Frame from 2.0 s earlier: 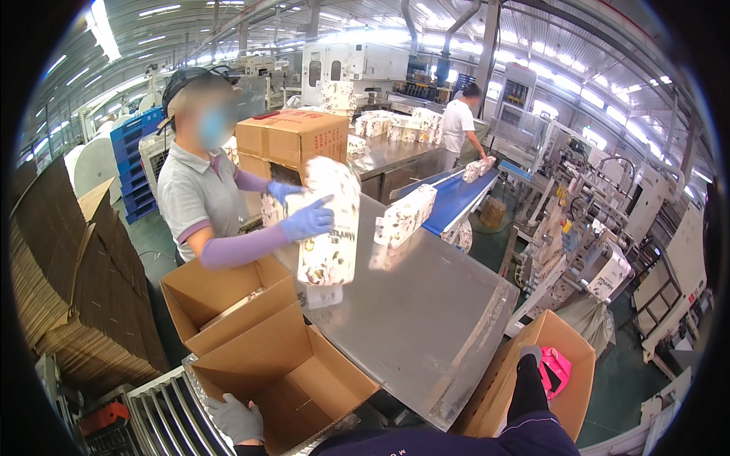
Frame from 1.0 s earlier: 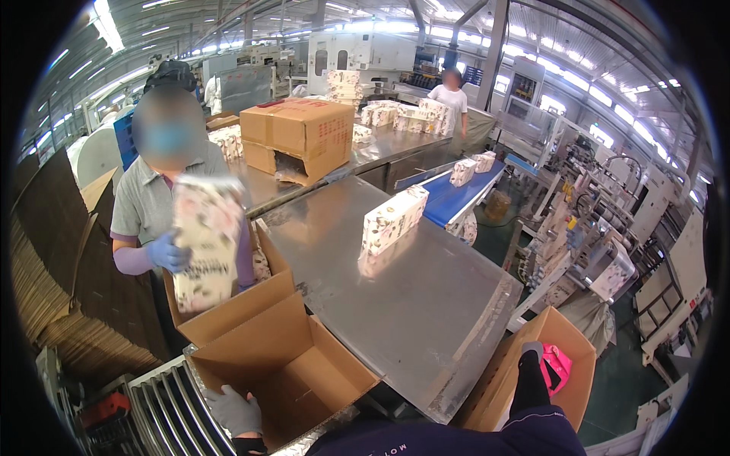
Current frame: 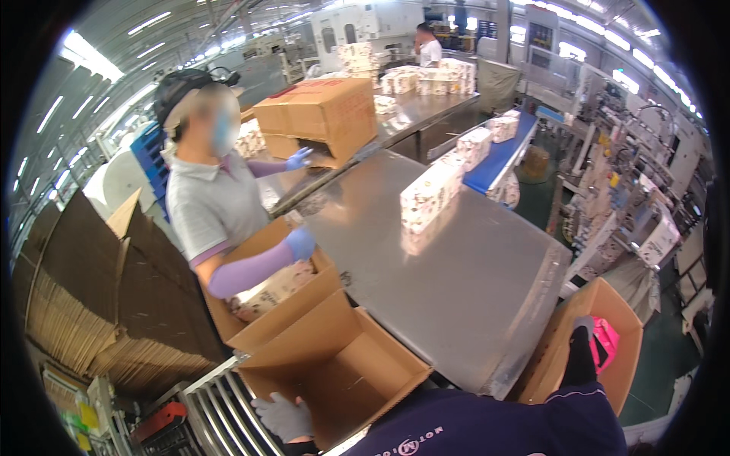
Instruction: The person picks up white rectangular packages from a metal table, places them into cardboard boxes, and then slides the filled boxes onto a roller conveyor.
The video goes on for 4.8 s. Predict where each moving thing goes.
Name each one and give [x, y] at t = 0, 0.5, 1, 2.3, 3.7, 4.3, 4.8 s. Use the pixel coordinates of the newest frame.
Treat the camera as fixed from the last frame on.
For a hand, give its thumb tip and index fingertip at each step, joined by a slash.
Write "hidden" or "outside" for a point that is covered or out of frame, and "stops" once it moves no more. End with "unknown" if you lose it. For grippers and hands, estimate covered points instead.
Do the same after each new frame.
white floral tissue package: [500, 129] [500, 129] [500, 129] [500, 129] [458, 190] [424, 233] [410, 254]
white floral tissue package: [511, 117] [511, 117] [511, 117] [511, 117] [451, 159] [436, 207] [452, 252]
left hand: [299, 401]/[273, 398] [301, 398]/[274, 398] [303, 397]/[276, 396] [298, 400]/[273, 396] [422, 300]/[416, 259] [399, 300]/[397, 267] [362, 355]/[335, 316]
right hand: [581, 319]/[584, 322] [580, 319]/[581, 324] [580, 310]/[581, 315] [575, 316]/[577, 319] [409, 205]/[404, 193] [441, 235]/[445, 205] [465, 268]/[477, 251]

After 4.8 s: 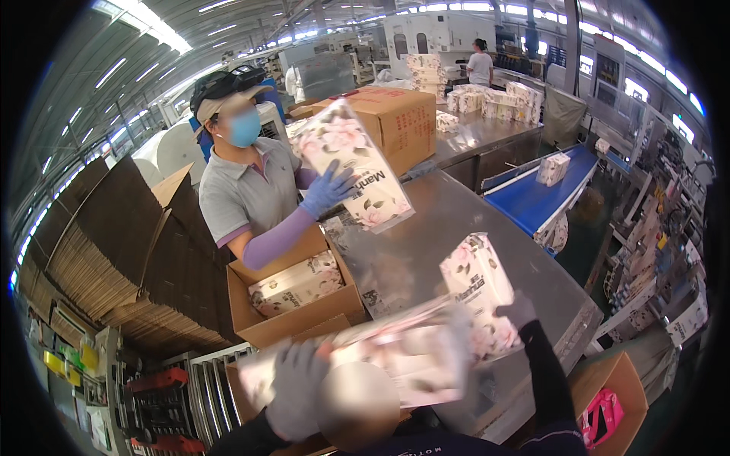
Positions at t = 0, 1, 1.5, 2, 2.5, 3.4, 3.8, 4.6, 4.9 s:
white floral tissue package: [359, 363] [351, 402] [356, 401] [364, 413] [357, 416] [360, 417] [368, 422] hidden hidden
white floral tissue package: [481, 296] hidden hidden [343, 397] [343, 397] [349, 397] [353, 404] [342, 400] [342, 400]
white floral tissue package: [553, 169] [553, 169] [553, 169] [553, 169] [553, 169] [553, 169] [553, 169] [476, 267] [483, 283]
left hand: [353, 387]/[335, 345] [348, 423]/[342, 412] [373, 427]/[372, 420] [374, 432]/[368, 422] [388, 402]/[393, 382] [334, 411]/[337, 416] [325, 417]/[320, 414] [444, 321]/[449, 292] [466, 317]/[481, 280]
right hand: [493, 314]/[510, 297] [403, 381]/[399, 371] [570, 438]/[573, 441] [555, 449]/[563, 449] [422, 387]/[416, 372] [364, 397]/[368, 396] [426, 292]/[426, 283] [497, 312]/[507, 284] [503, 286]/[507, 278]

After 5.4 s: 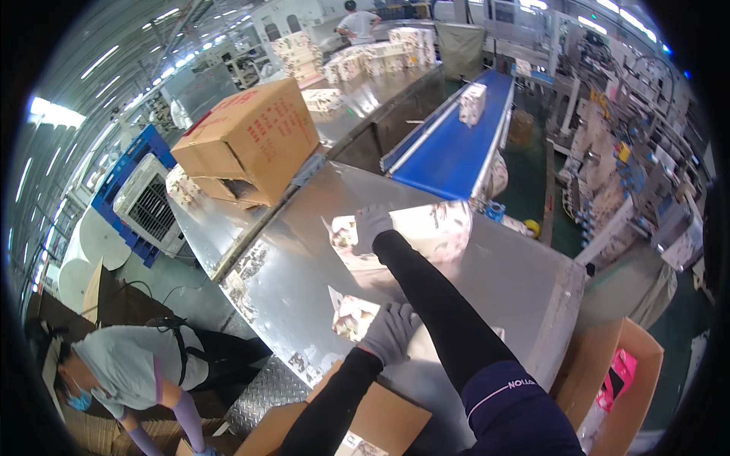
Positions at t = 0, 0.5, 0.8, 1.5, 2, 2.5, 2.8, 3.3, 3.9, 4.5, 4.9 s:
white floral tissue package: [394, 328] [345, 437] outside outside outside outside outside outside outside outside outside
white floral tissue package: [405, 231] [483, 296] [403, 360] [231, 442] [307, 439] stops
white floral tissue package: [472, 103] [472, 103] [472, 103] [472, 103] [472, 103] [390, 219] [378, 263] [442, 302] [236, 425] outside [322, 455]
left hand: [410, 349]/[419, 312] [315, 451]/[288, 436] outside outside outside outside outside outside outside [320, 454]/[306, 453] [324, 451]/[305, 447]
right hand: [364, 243]/[366, 213] [488, 267]/[483, 265] [471, 291]/[442, 293] [310, 416]/[296, 393] [345, 435]/[334, 415] [382, 225]/[368, 203] [346, 257]/[352, 228] [459, 285]/[443, 278] [302, 443]/[288, 407] [398, 402]/[391, 384] [461, 356]/[479, 338]

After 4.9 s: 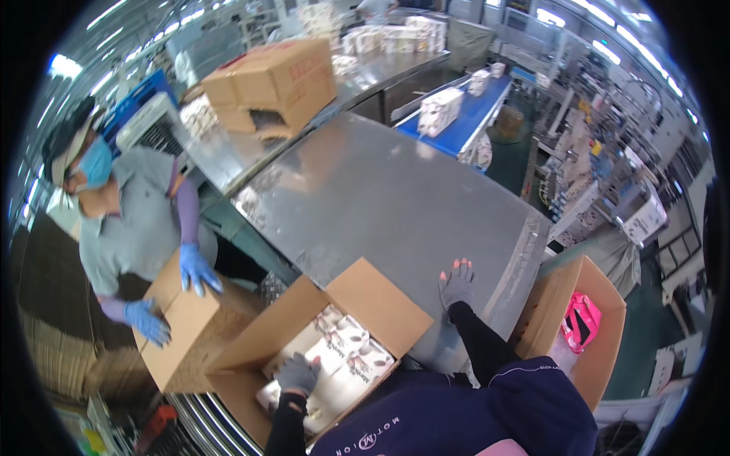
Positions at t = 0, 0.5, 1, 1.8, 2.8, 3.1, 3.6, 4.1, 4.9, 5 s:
open brown cardboard box: [317, 359] [317, 359] [317, 359] [317, 359] [317, 359] [308, 363] [231, 436] [214, 440] [209, 445] [200, 446]
white floral tissue package: [440, 111] [440, 111] [404, 135] [447, 212] [281, 351] [277, 348] [277, 348] hidden hidden hidden
left hand: [318, 360]/[298, 359] [318, 357]/[303, 362] [315, 362]/[300, 361] [319, 352]/[307, 355] [299, 383]/[278, 381] [238, 405]/[236, 405] [221, 444]/[221, 446] [199, 425]/[198, 427] [197, 413]/[186, 404] [196, 412]/[184, 403]
right hand: [444, 274]/[460, 260] [441, 253]/[455, 236] [369, 157]/[369, 149] [463, 213]/[474, 191] [328, 338]/[301, 317] [365, 300]/[364, 274] [274, 443]/[247, 412] [260, 427]/[237, 409] [280, 401]/[290, 383] [272, 403]/[283, 386]

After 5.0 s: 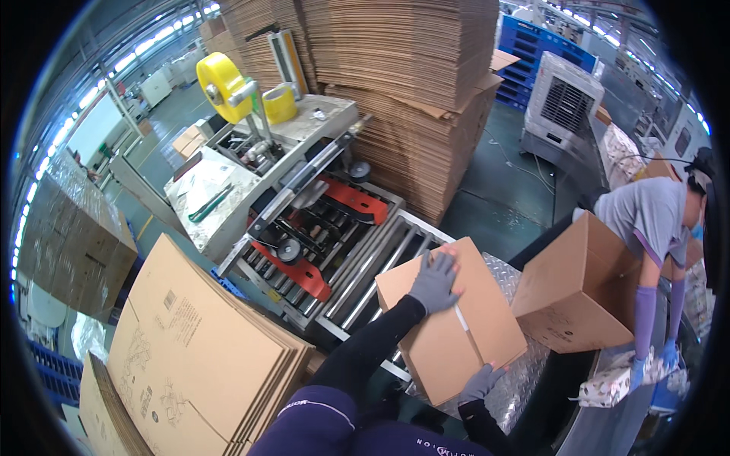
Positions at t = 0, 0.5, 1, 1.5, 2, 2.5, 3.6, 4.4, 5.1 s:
open brown cardboard box: [452, 319] [365, 229] [324, 224] [301, 280] [301, 280] hidden hidden hidden hidden
flattened printed cardboard box: [194, 353] [194, 353] [194, 353] [194, 353] [183, 378] [245, 447] [471, 446] [520, 427] [552, 418]
left hand: [457, 284]/[455, 262] [372, 221]/[361, 202] [383, 255]/[367, 239] [281, 356]/[265, 337] [291, 358]/[286, 353] [402, 447]/[398, 443] [374, 426]/[384, 426] outside [554, 370]/[541, 342]
right hand: [492, 361]/[505, 362] [428, 258]/[448, 254] [389, 232]/[384, 232] [463, 425]/[467, 422] [474, 413]/[476, 403] [450, 388]/[438, 385] [543, 437]/[551, 433] [570, 410]/[580, 396] [614, 370]/[625, 365]

